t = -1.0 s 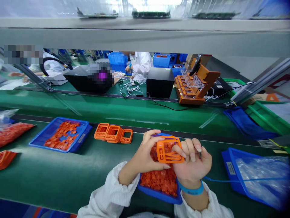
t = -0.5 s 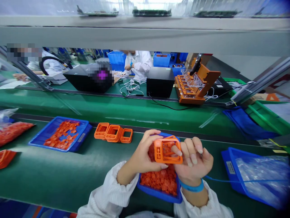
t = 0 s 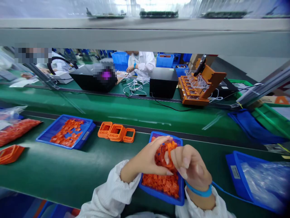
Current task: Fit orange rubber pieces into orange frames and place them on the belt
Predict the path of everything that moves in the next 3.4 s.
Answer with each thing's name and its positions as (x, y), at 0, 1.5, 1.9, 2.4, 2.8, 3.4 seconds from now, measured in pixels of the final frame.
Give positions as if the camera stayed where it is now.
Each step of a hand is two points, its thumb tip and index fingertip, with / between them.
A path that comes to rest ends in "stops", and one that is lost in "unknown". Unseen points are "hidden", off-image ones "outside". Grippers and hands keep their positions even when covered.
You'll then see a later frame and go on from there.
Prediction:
stack of orange plastic frames: (167, 154) (155, 147) (156, 147) (157, 146) (158, 148) (158, 152)
left hand: (170, 178)/(171, 136) (161, 167)/(159, 140) (162, 171)/(160, 141) (163, 175)/(157, 129) (157, 171)/(159, 132) (162, 178)/(164, 140)
right hand: (200, 169)/(188, 168) (156, 146)/(161, 158) (156, 144)/(160, 156) (153, 146)/(158, 154) unknown

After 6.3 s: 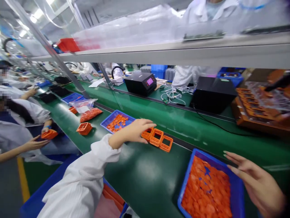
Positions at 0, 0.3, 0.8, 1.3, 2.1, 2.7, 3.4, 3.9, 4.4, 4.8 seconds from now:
stack of orange plastic frames: (166, 144) (166, 144) (168, 148) (169, 152) (229, 179) (224, 181) (259, 178) (262, 175) (260, 177) (256, 175)
left hand: (147, 143)/(155, 126) (161, 154)/(176, 137) (164, 149)/(173, 144) (165, 157)/(174, 149) (230, 197)/(248, 180) (234, 203)/(240, 187) (207, 205)/(209, 198) (209, 208)/(211, 203) unknown
right hand: (233, 166)/(241, 176) (251, 178)/(263, 189) (277, 186)/(277, 191) (277, 190)/(267, 192) (242, 198)/(213, 154) (223, 189)/(203, 159) (282, 191)/(240, 147) (280, 186)/(245, 151) (277, 187)/(248, 149) (271, 187)/(242, 149)

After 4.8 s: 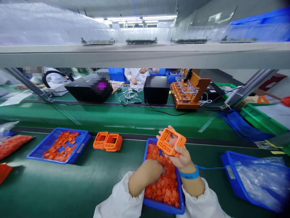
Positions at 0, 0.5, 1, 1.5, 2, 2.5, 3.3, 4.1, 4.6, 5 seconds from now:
stack of orange plastic frames: (171, 142) (173, 141) (168, 142) (168, 142) (165, 147) (165, 150) (173, 145) (188, 145) (183, 148) (185, 148)
left hand: (159, 180)/(162, 176) (165, 170)/(164, 169) (152, 147)/(151, 145) (149, 140)/(148, 140) (153, 142)/(152, 143) (153, 145)/(151, 150) (157, 160)/(150, 143) (160, 162)/(155, 146) (177, 178)/(162, 146) (164, 181)/(165, 175)
right hand: (175, 146)/(168, 127) (176, 145)/(170, 126) (172, 147)/(167, 129) (166, 149)/(168, 129) (160, 156)/(166, 132) (159, 160)/(165, 136) (178, 154)/(180, 131) (202, 154)/(192, 130) (197, 152)/(186, 131) (196, 156)/(191, 130)

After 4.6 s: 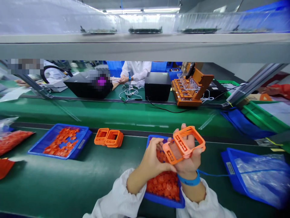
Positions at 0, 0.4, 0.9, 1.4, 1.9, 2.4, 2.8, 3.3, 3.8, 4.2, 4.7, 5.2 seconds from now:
stack of orange plastic frames: (186, 144) (189, 144) (185, 142) (177, 145) (171, 145) (167, 146) (165, 148) (165, 150) (168, 149) (167, 148) (169, 150) (169, 151)
left hand: (179, 173)/(164, 142) (164, 176)/(166, 170) (162, 174)/(158, 170) (155, 152)/(154, 151) (150, 145)/(152, 139) (154, 141)/(153, 140) (156, 142)/(160, 141) (156, 144)/(154, 144) (170, 165)/(156, 140) (164, 161)/(155, 142) (160, 164)/(155, 144) (167, 167)/(154, 142)
right hand: (200, 148)/(189, 127) (200, 152)/(194, 126) (194, 147)/(190, 125) (183, 152)/(181, 128) (174, 152)/(174, 129) (161, 155)/(169, 132) (158, 157)/(164, 136) (160, 161)/(165, 139) (173, 157)/(173, 135) (173, 159)/(171, 135) (176, 158)/(176, 134) (174, 162)/(176, 136)

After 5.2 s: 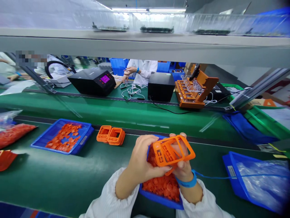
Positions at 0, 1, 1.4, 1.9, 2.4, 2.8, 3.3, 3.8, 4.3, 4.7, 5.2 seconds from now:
stack of orange plastic frames: (174, 151) (180, 144) (181, 145) (187, 144) (188, 142) (181, 140) (175, 142) (171, 145) stops
left hand: (171, 167)/(158, 141) (171, 159)/(166, 145) (179, 163)/(167, 141) (163, 173)/(164, 167) unknown
right hand: (179, 162)/(180, 136) (192, 147)/(187, 130) (193, 147)/(188, 130) (197, 149)/(194, 128) (196, 148)/(194, 127) (179, 149)/(183, 127) (171, 153)/(178, 130) (164, 158)/(170, 135) (162, 160)/(169, 138) (165, 159)/(172, 136) (168, 160)/(174, 137)

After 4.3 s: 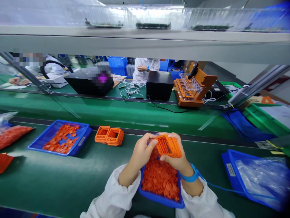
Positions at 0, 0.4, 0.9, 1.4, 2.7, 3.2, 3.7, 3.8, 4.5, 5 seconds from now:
stack of orange plastic frames: (168, 146) (169, 144) (170, 145) (175, 146) (181, 141) (178, 142) (186, 140) (185, 140) (182, 140) (182, 140)
left hand: (156, 140)/(157, 140) (153, 137)/(151, 140) (154, 139)/(154, 143) (159, 155)/(159, 137) (167, 157)/(161, 142) (176, 162)/(164, 144) (161, 171)/(162, 160) (161, 168)/(161, 163) (161, 165)/(161, 167) (160, 169)/(162, 166)
right hand: (161, 160)/(168, 137) (163, 159)/(171, 136) (166, 159)/(172, 137) (176, 162)/(181, 136) (203, 141)/(194, 124) (188, 146)/(183, 128) (208, 149)/(192, 125) (207, 150)/(191, 125) (198, 146)/(186, 125) (201, 146)/(184, 124)

